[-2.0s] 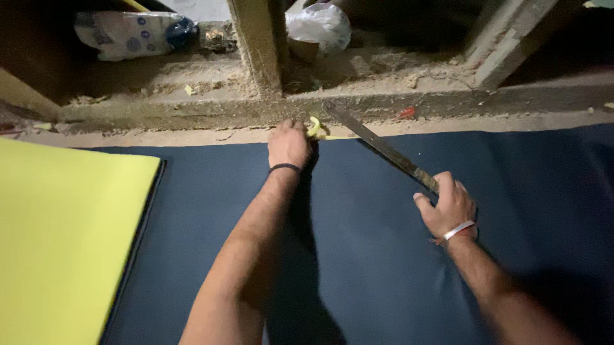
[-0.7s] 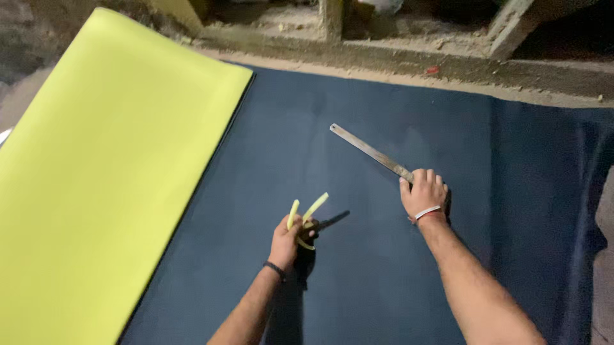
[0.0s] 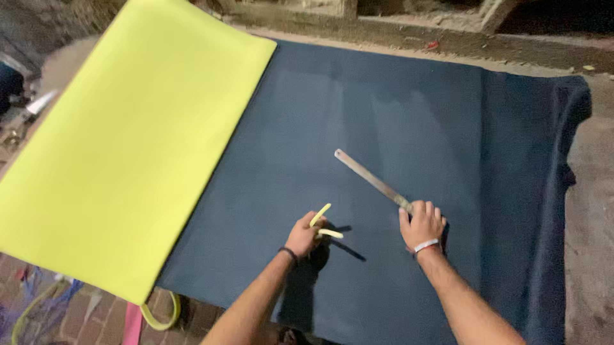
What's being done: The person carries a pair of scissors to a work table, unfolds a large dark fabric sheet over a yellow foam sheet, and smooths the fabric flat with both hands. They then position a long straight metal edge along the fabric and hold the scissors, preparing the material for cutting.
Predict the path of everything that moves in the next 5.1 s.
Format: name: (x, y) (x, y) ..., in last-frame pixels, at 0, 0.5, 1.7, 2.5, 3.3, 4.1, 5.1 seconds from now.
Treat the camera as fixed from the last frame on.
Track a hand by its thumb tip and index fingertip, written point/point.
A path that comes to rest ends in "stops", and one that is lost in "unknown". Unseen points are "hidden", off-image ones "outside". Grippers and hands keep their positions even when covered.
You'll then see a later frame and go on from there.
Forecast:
long flat metal blade: (376, 182) (342, 236) (456, 203) (589, 254) stops
thin yellow foam offcut strips: (322, 223) (247, 293) hidden hidden hidden hidden hidden
large dark blue-grey fabric sheet: (374, 182) (374, 182) (357, 159) (353, 175) (343, 169) (390, 185) (404, 196)
large yellow foam sheet: (134, 144) (134, 144) (146, 151) (158, 172) (134, 159) (187, 157) (207, 160)
left hand: (322, 221)/(325, 224) (236, 291)/(246, 295) (387, 304)/(394, 299) (427, 328)/(434, 337) (293, 272)/(291, 271) (361, 327)/(353, 344) (429, 333)/(408, 308)
right hand: (401, 211)/(413, 208) (364, 280)/(377, 277) (455, 245)/(459, 251) (552, 290)/(586, 294) (497, 232)/(519, 230) (589, 271)/(599, 263) outside

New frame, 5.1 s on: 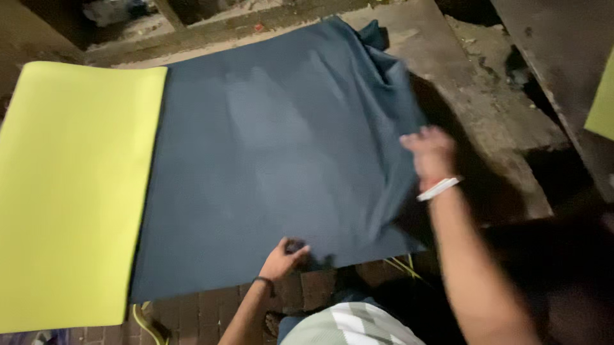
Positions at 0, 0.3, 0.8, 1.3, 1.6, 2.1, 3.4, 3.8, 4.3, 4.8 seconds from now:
long flat metal blade: (417, 142) (417, 142) (416, 160) (272, 156) (204, 185) (176, 190) (107, 195) (94, 214) (101, 219) (41, 217)
large dark blue-grey fabric sheet: (283, 158) (270, 162) (261, 153) (261, 153) (261, 153) (261, 153) (113, 181) (79, 186) (229, 169) (229, 169)
large yellow foam sheet: (77, 192) (73, 191) (73, 191) (73, 191) (83, 184) (60, 184) outside hidden hidden hidden
left hand: (306, 248)/(295, 239) (314, 213)/(309, 207) (278, 245)/(282, 244) (184, 282)/(179, 283) (137, 285)/(139, 290) (82, 266)/(93, 263) outside outside (35, 268)/(53, 260) (72, 235)/(89, 235)
right hand: (405, 143)/(422, 130) (366, 171)/(367, 164) (411, 180)/(422, 166) (267, 199)/(265, 192) (200, 226)/(200, 219) (166, 230)/(170, 223) (96, 231)/(103, 221) (84, 247)/(93, 237) (102, 247)/(108, 242) (221, 218)/(233, 208)

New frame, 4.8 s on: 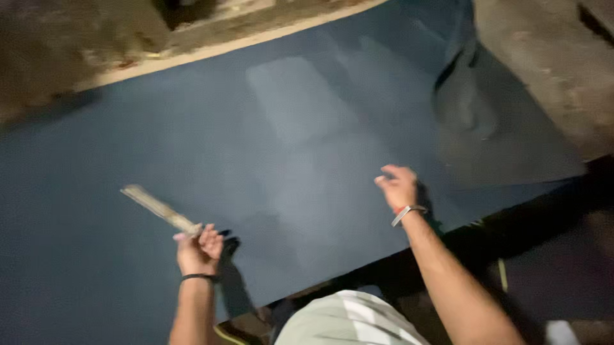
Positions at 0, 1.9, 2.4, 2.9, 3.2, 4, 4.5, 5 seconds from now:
large dark blue-grey fabric sheet: (278, 163) (212, 194) (210, 188) (215, 187) (201, 199) (177, 210) (169, 225) (154, 230)
left hand: (197, 228)/(212, 226) (142, 227)/(144, 222) (250, 213)/(213, 207) (199, 224)/(191, 228) (131, 244)/(120, 250) (98, 254)/(88, 259) (91, 289)/(80, 298) (82, 286)/(69, 295)
right hand: (375, 179)/(381, 168) (309, 222)/(310, 210) (331, 204)/(325, 203) (323, 201)/(317, 202) (310, 221)/(308, 216) (310, 243)/(311, 212) (301, 276)/(294, 232) (304, 264)/(302, 260)

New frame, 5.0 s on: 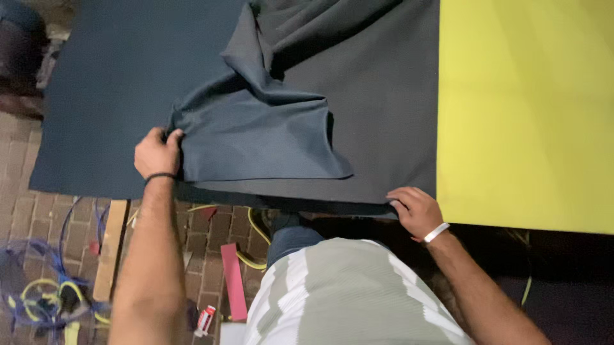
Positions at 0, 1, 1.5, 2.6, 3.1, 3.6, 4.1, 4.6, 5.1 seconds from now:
large dark blue-grey fabric sheet: (264, 105) (298, 119) (288, 100) (300, 90) (291, 95) (293, 94) (292, 83) (291, 92) (287, 103)
left hand: (180, 130)/(166, 133) (248, 55)/(247, 72) outside outside outside outside outside (255, 36)/(255, 8) (160, 86)/(133, 66)
right hand: (391, 203)/(390, 199) (358, 105)/(378, 87) (340, 68)/(365, 51) (354, 75)/(377, 57) (303, 31)/(329, 11) (303, 36)/(329, 13) (303, 35)/(330, 11) (303, 33)/(334, 10) (290, 25)/(312, 4)

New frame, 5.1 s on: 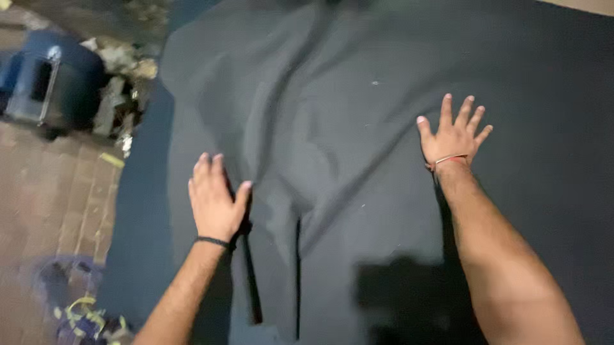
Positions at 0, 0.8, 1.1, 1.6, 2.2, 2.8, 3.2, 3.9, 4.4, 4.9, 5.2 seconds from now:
large dark blue-grey fabric sheet: (365, 168) (377, 186) (385, 187) (371, 168) stops
left hand: (247, 187)/(219, 161) (228, 237)/(192, 233) (147, 223)/(127, 226) (245, 253)/(234, 232) (299, 279)/(291, 248) (197, 219)/(184, 210) (185, 203)/(179, 198) (275, 225)/(275, 219) (304, 144)/(304, 140) (300, 131)/(298, 132) (348, 130)/(346, 130)
right hand: (412, 121)/(445, 95) (312, 250)/(322, 212) (315, 268)/(319, 239) (353, 303)/(353, 271) (358, 222)/(366, 203) (315, 225)/(319, 222) (306, 233)/(311, 231) (373, 200)/(375, 198) (382, 200)/(379, 203) (427, 155)/(427, 154) (429, 159)/(429, 158)

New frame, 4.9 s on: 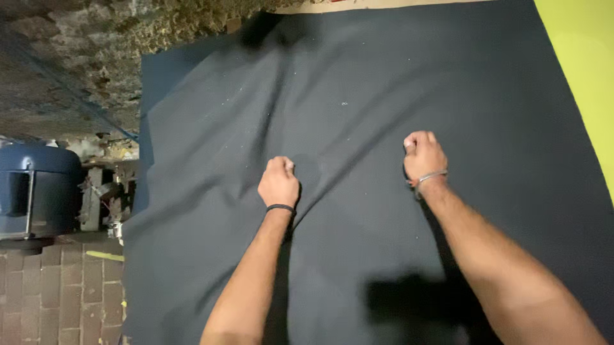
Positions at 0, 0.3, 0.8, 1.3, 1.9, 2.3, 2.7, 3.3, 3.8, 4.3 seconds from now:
large dark blue-grey fabric sheet: (355, 177) (355, 177) (355, 177) (355, 177) (355, 177) (355, 177) (355, 177) (355, 177) (348, 142) (358, 133)
left hand: (287, 161)/(285, 162) (331, 146)/(328, 147) (334, 120)/(330, 119) (330, 104)/(326, 105) (366, 118)/(360, 122) (363, 120)/(357, 124) (365, 118)/(361, 122) (367, 118)/(363, 121) (362, 116)/(357, 119) (363, 115)/(358, 119)
right hand: (407, 147)/(406, 146) (410, 150)/(409, 149) (403, 148)/(404, 148) (397, 148)/(397, 148) (397, 132)/(397, 133) (395, 65)/(395, 65) (383, 60)/(383, 64) (346, 44)/(349, 45) (379, 58)/(375, 60) (363, 55)/(364, 55)

